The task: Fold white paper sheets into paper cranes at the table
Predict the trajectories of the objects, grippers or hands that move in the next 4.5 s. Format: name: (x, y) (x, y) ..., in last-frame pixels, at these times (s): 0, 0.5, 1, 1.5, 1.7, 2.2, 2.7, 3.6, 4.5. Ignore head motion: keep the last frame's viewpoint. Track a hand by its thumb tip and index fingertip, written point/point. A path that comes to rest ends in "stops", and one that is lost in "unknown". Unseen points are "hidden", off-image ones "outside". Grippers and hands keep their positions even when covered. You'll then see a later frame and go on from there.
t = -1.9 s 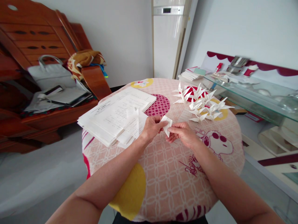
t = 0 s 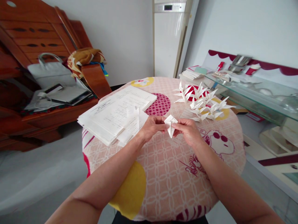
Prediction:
left hand: (172, 127)/(170, 126) (174, 125)/(167, 129) (174, 125)/(170, 119) (171, 124)/(168, 124) (170, 124)/(168, 125) (170, 123)/(168, 124) (171, 123)/(168, 123) (175, 126)/(171, 129) (178, 124)/(172, 130)
right hand: (171, 125)/(174, 129) (172, 124)/(174, 128) (173, 124)/(176, 128) (172, 125)/(172, 128) (170, 126)/(170, 128) (170, 126)/(171, 129) (171, 125)/(172, 128) (175, 122)/(176, 127) (178, 120)/(178, 124)

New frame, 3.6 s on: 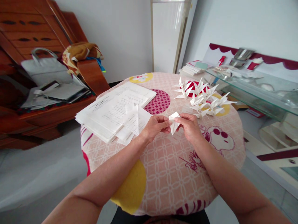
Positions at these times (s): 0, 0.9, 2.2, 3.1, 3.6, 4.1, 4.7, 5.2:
partly folded white origami paper: (174, 122) (176, 119) (177, 119) (169, 120) (168, 121) (168, 122) (164, 123) (163, 123)
left hand: (175, 122)/(170, 126) (178, 121)/(172, 127) (176, 121)/(174, 126) (172, 121)/(168, 121) (171, 120)/(168, 123) (172, 120)/(167, 125) (168, 120)/(165, 123) (165, 114)/(163, 122)
right hand: (175, 119)/(175, 123) (178, 116)/(178, 120) (178, 116)/(179, 121) (174, 118)/(173, 115) (172, 118)/(171, 120) (172, 119)/(170, 119) (173, 122)/(165, 121) (172, 124)/(163, 121)

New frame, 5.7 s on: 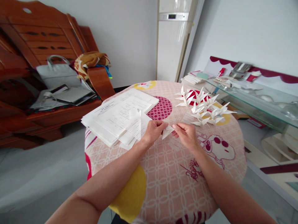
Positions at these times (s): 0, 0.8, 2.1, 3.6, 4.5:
partly folded white origami paper: (168, 131) (169, 132) (170, 127) (174, 133) (171, 126)
right hand: (173, 126)/(172, 132) (173, 128)/(175, 136) (174, 125)/(172, 124) (174, 125)/(172, 126) (174, 125)/(170, 121)

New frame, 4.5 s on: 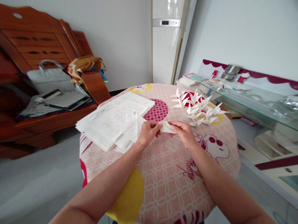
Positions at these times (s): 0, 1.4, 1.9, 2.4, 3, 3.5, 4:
partly folded white origami paper: (167, 128) (169, 131) (170, 136) stops
left hand: (163, 124)/(160, 131) (167, 136)/(166, 124) (164, 139)/(167, 136) (164, 139)/(168, 137) (164, 139)/(167, 137) (164, 139)/(168, 136) (161, 139)/(168, 137)
right hand: (170, 126)/(166, 123) (172, 129)/(169, 130) (173, 136)/(170, 135) (178, 140)/(172, 135) (177, 138)/(170, 132) (174, 140)/(168, 137) (172, 137)/(170, 136)

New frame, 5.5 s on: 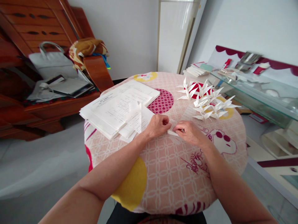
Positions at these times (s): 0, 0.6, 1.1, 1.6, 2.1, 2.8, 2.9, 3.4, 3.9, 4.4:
left hand: (169, 124)/(166, 128) (165, 123)/(171, 117) (167, 122)/(172, 122) (164, 127)/(168, 125) (164, 126)/(169, 125) (164, 126)/(169, 124) (164, 126)/(169, 124) (163, 126)/(168, 125) (165, 128)/(167, 126) (164, 127)/(165, 127)
right hand: (177, 130)/(173, 135) (171, 134)/(169, 135) (169, 133)/(167, 136) (171, 135)/(170, 139) (169, 134)/(170, 137) (169, 133)/(172, 136) (169, 133)/(171, 135) (176, 128)/(176, 128) (174, 126)/(173, 128) (173, 126)/(173, 129)

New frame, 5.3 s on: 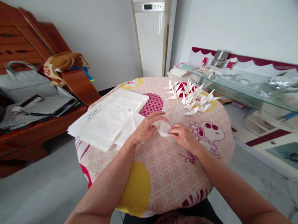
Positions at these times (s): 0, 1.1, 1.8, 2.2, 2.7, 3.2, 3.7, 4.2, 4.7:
left hand: (153, 129)/(167, 122) (162, 131)/(163, 130) (159, 130)/(160, 130) (158, 129)/(159, 130) (154, 127)/(155, 128) (155, 126)/(156, 125) (158, 126)/(160, 127) (152, 127)/(156, 128) (162, 131)/(165, 133)

